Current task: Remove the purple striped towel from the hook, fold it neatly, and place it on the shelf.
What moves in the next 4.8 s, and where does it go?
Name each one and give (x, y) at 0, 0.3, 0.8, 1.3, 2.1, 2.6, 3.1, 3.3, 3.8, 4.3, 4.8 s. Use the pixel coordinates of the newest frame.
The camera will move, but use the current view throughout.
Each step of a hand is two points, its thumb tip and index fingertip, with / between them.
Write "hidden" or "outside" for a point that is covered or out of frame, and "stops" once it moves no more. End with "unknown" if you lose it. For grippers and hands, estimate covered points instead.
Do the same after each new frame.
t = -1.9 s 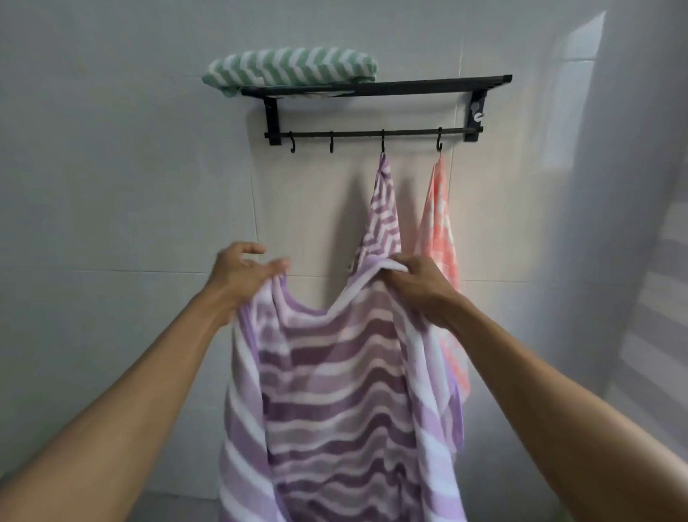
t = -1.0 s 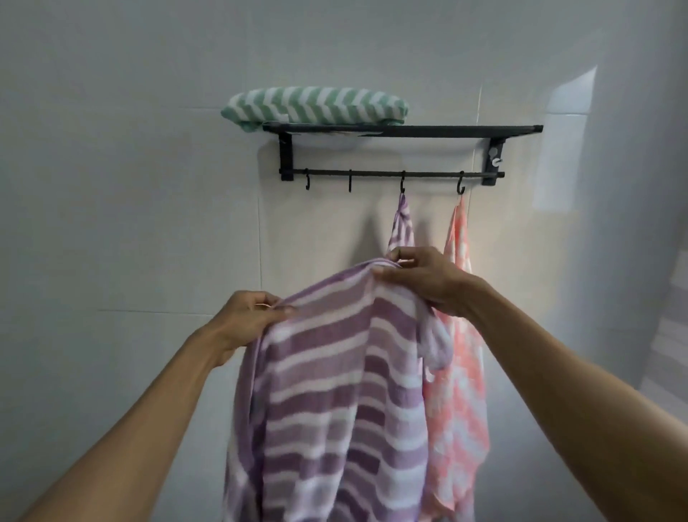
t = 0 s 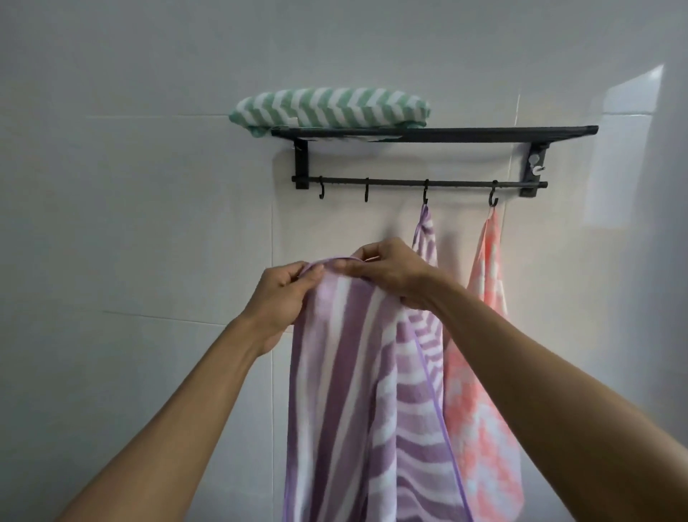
purple striped towel: (365, 404) (339, 404) (351, 417) (338, 415) (366, 432) (349, 423) (341, 442) (338, 427) (353, 414) (379, 424) (330, 401)
left hand: (321, 267)/(333, 275) (274, 256)/(285, 266) (339, 299)/(338, 302) (274, 293)/(267, 292) (328, 320)/(319, 297) (310, 325)/(301, 338) (282, 309)/(264, 327) (287, 309)/(282, 319) (325, 298)/(326, 309) (348, 318)/(359, 309) (259, 285)/(271, 281)
right hand: (333, 264)/(343, 276) (367, 312)/(370, 332) (337, 277)/(344, 290) (374, 309)/(395, 325) (399, 318)/(414, 343) (410, 329)/(415, 338) (429, 323)/(406, 299) (419, 339)/(385, 311) (349, 301)/(371, 322) (344, 305)/(374, 323) (388, 416)/(404, 404)

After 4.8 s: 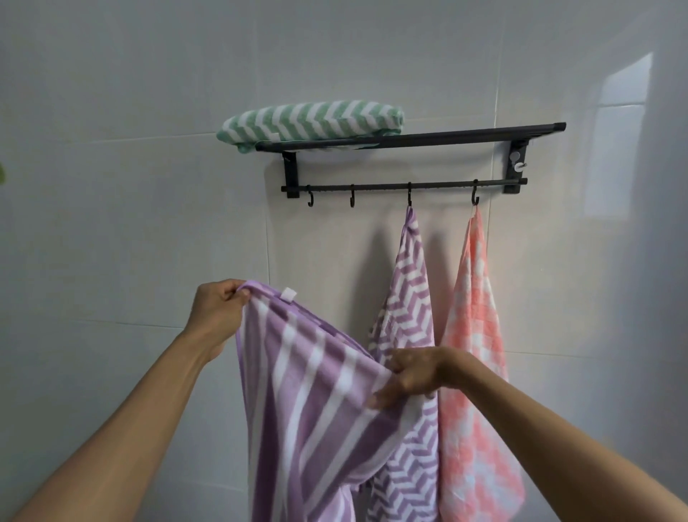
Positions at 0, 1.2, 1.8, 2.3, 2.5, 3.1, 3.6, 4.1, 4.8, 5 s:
purple striped towel: (312, 398) (337, 400) (380, 384) (391, 398) (389, 443) (365, 477) (358, 469) (366, 502) (369, 498) (374, 493)
left hand: (245, 293)/(257, 288) (224, 279)/(238, 287) (278, 243)/(278, 250) (304, 268)/(300, 280) (305, 394)/(297, 413) (289, 356)/(297, 367) (282, 390)/(284, 394) (277, 397)/(281, 402) (282, 420)/(284, 411) (281, 407)/(270, 397)
right hand: (363, 411)/(384, 399) (414, 271)/(433, 271) (454, 241)/(458, 247) (467, 248)/(462, 261) (466, 429)/(471, 432) (464, 359)/(453, 370) (442, 382)/(431, 391) (448, 402)/(438, 408) (446, 408)/(440, 412) (453, 398)/(446, 399)

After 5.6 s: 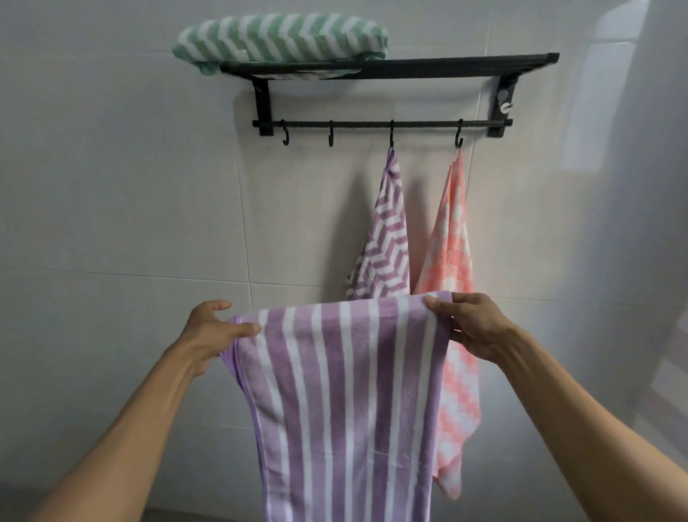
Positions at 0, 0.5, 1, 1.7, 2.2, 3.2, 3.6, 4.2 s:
purple striped towel: (346, 404) (348, 410) (347, 419) (334, 406) (343, 396) (330, 390) (339, 375) (334, 381)
left hand: (259, 328)/(229, 305) (257, 294)/(237, 280) (262, 320)/(257, 295) (244, 273)/(247, 276) (264, 290)/(260, 304) (247, 298)/(219, 295) (246, 290)/(221, 276) (256, 286)/(251, 281)
right hand: (426, 301)/(421, 305) (434, 286)/(439, 296) (435, 309)/(436, 293) (434, 290)/(443, 294) (432, 301)/(422, 317) (420, 327)/(417, 329) (419, 292)/(423, 284) (430, 302)/(428, 287)

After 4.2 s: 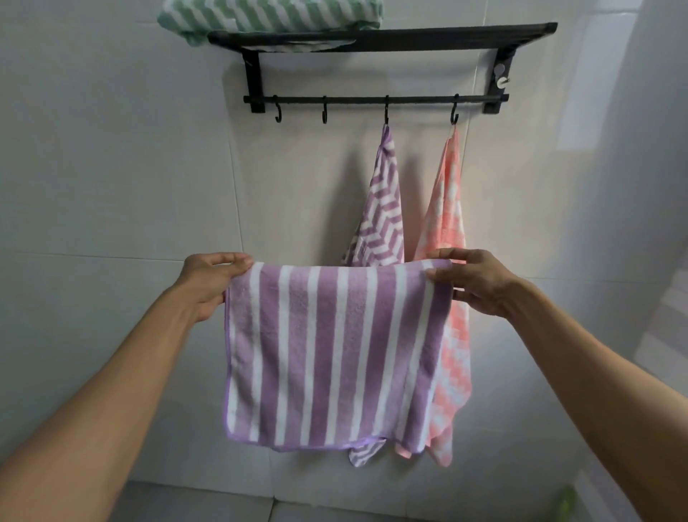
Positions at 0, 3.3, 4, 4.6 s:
purple striped towel: (333, 355) (297, 330) (355, 329) (440, 278)
left hand: (254, 264)/(249, 259) (188, 292)/(201, 299) (272, 279)/(273, 293) (342, 244)/(345, 263)
right hand: (427, 278)/(425, 264) (389, 302)/(386, 315) (458, 297)/(454, 302) (537, 264)/(547, 257)

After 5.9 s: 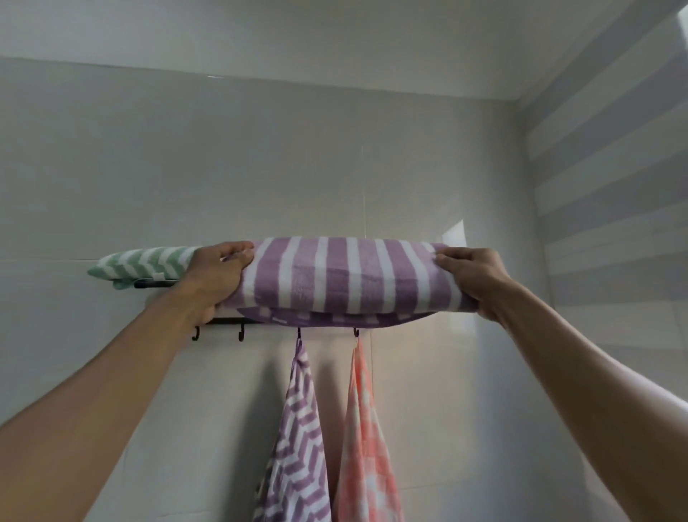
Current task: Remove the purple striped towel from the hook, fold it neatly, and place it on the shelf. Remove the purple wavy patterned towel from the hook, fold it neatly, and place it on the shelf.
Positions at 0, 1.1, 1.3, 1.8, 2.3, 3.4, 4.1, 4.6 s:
purple striped towel: (344, 280) (359, 258) (358, 261) (364, 263) stops
purple wavy chevron towel: (296, 452) (296, 452) (296, 452) (296, 452) (296, 452) (296, 452) (304, 419) (294, 433)
left hand: (251, 250)/(254, 242) (292, 256)/(290, 259) (296, 257)/(293, 260) (316, 215)/(304, 235) (285, 254)/(280, 259) (276, 415)/(270, 413) (293, 376)/(285, 390) (279, 371)/(279, 381)
right hand: (434, 257)/(433, 253) (424, 254)/(416, 256) (423, 249)/(419, 255) (409, 233)/(412, 244) (387, 271)/(385, 280) (324, 387)/(322, 392) (303, 357)/(308, 356) (298, 363)/(305, 362)

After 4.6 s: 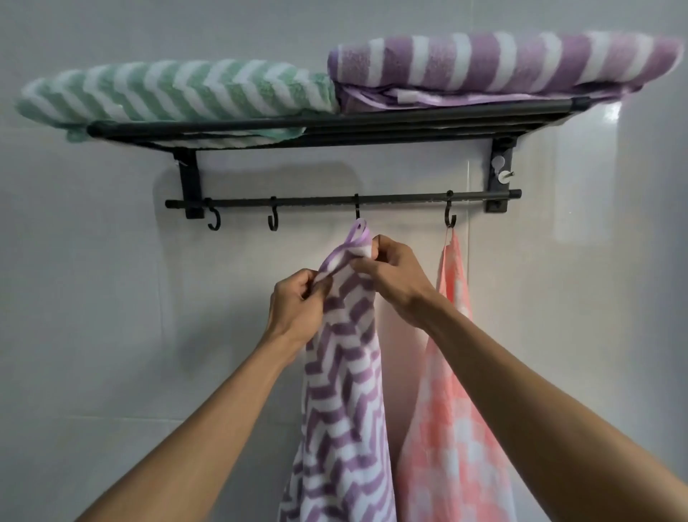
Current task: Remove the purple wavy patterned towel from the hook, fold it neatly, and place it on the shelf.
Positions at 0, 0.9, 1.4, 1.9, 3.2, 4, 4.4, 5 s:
purple wavy chevron towel: (342, 398) outside hidden hidden hidden hidden hidden hidden
left hand: (325, 276)/(327, 290) outside outside outside outside outside outside outside
right hand: (354, 265)/(365, 264) outside outside outside (552, 425)/(569, 412) outside outside/(665, 460) outside

